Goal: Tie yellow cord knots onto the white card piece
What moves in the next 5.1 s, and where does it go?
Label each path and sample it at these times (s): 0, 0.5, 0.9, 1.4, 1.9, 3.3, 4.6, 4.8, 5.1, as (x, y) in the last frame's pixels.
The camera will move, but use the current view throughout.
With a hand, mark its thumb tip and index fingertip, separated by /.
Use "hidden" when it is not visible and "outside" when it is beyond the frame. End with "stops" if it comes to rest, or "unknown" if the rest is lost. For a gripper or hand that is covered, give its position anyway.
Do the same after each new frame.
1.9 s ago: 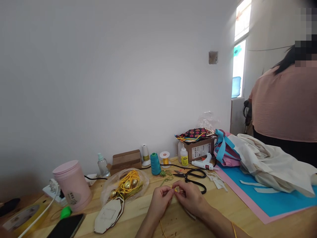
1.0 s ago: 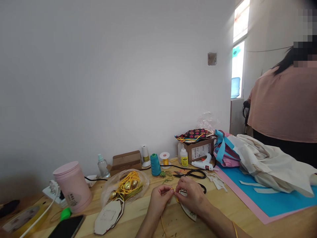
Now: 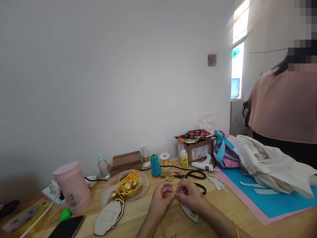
white fan-shaped card piece: (189, 211) (190, 211) (190, 211) (189, 208) (189, 209) (189, 204) (189, 212) (189, 209) (188, 208)
left hand: (176, 193)/(173, 185) (178, 195)/(178, 192) (177, 193)/(177, 195) (177, 191)/(179, 192) (178, 194)/(179, 196) (176, 193)/(175, 196) (177, 192)/(179, 194) stops
right hand: (178, 193)/(177, 193) (178, 194)/(177, 195) (180, 192)/(177, 193) (178, 190)/(177, 190) (179, 190)/(177, 190) (196, 171)/(199, 181) (174, 191)/(173, 194) (176, 190)/(176, 196) (178, 187)/(178, 193)

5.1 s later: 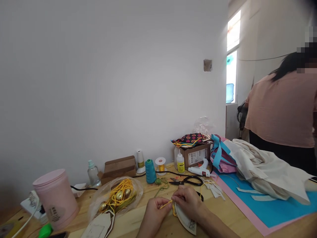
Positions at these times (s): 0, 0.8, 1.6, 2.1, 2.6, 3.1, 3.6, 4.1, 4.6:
white fan-shaped card piece: (185, 219) (184, 218) (182, 214) (181, 214) (180, 213) (180, 215) (181, 215) (182, 216) (182, 220)

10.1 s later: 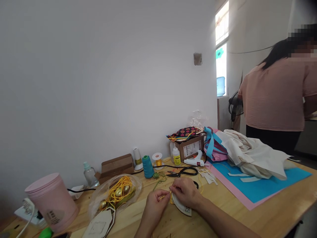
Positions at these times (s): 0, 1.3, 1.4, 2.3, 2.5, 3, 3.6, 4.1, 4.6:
left hand: (169, 194)/(172, 196) (170, 194)/(171, 193) (170, 194)/(171, 192) (171, 196)/(173, 198) (172, 196)/(173, 198) (171, 197)/(172, 194) (171, 195)/(173, 200) (170, 194)/(173, 197) (170, 195)/(170, 202)

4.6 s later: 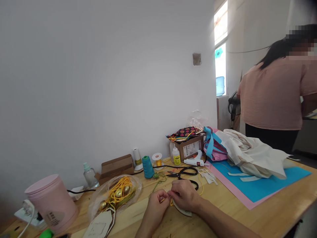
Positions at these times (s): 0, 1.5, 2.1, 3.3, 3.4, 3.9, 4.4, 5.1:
yellow cord: (170, 199) (169, 192) (169, 193) (169, 192) (169, 192) (166, 192) (166, 190) (171, 194)
white fan-shaped card piece: (181, 209) (180, 202) (180, 200) (176, 195) (176, 193) (176, 193) (177, 195) (179, 197)
left hand: (170, 196)/(170, 202) (167, 190)/(168, 193) (168, 191)/(169, 193) (170, 190)/(170, 198) (169, 189)/(170, 196) (168, 190)/(167, 194) (167, 191)/(166, 187) (168, 191)/(162, 193)
right hand: (171, 192)/(175, 198) (174, 180)/(174, 195) (174, 178)/(173, 184) (171, 195)/(168, 195) (170, 193)/(167, 192) (170, 194)/(169, 194) (170, 192)/(167, 197) (191, 160)/(194, 173)

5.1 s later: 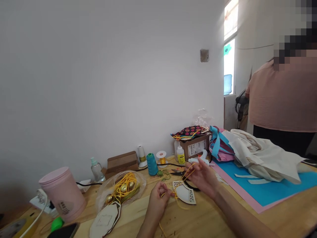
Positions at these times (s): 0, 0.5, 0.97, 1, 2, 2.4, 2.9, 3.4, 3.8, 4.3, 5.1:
left hand: (173, 188)/(166, 190) (171, 187)/(167, 186) (171, 187)/(169, 183) (171, 187)/(169, 183) (173, 189)/(174, 191) (172, 189)/(172, 189) (174, 189)/(173, 189) (175, 191)/(175, 191) (177, 193)/(178, 191) (175, 190)/(178, 191) (171, 190)/(176, 192)
right hand: (197, 158)/(199, 172) (197, 156)/(201, 164) (174, 190)/(173, 192) (174, 191)/(173, 193) (175, 189)/(175, 190) (175, 188)/(175, 191) (177, 175)/(176, 182) (179, 172)/(180, 180) (182, 169)/(182, 175) (182, 168)/(182, 174) (177, 182)/(179, 189)

